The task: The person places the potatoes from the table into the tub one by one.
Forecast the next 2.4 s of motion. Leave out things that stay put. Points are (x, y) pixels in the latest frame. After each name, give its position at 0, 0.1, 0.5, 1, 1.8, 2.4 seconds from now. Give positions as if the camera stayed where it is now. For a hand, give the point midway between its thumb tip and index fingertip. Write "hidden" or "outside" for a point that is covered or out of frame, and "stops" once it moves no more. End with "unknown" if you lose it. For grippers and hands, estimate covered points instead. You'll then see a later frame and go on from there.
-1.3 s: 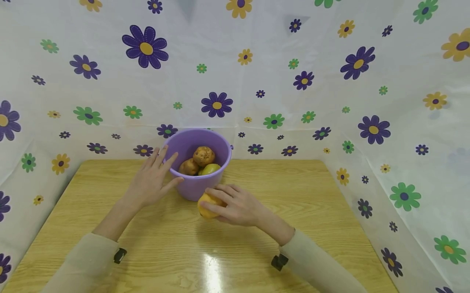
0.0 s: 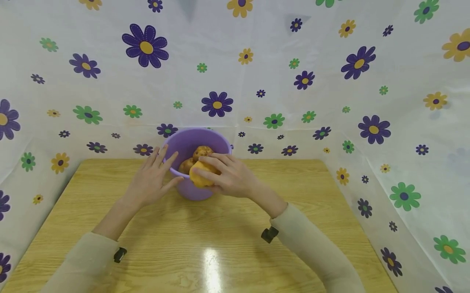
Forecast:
yellow-orange potato: (203, 174) (203, 173) (203, 164) (200, 159) (195, 160) (189, 166)
right hand: (201, 179) (201, 177) (201, 169) (198, 163) (194, 161) (192, 161)

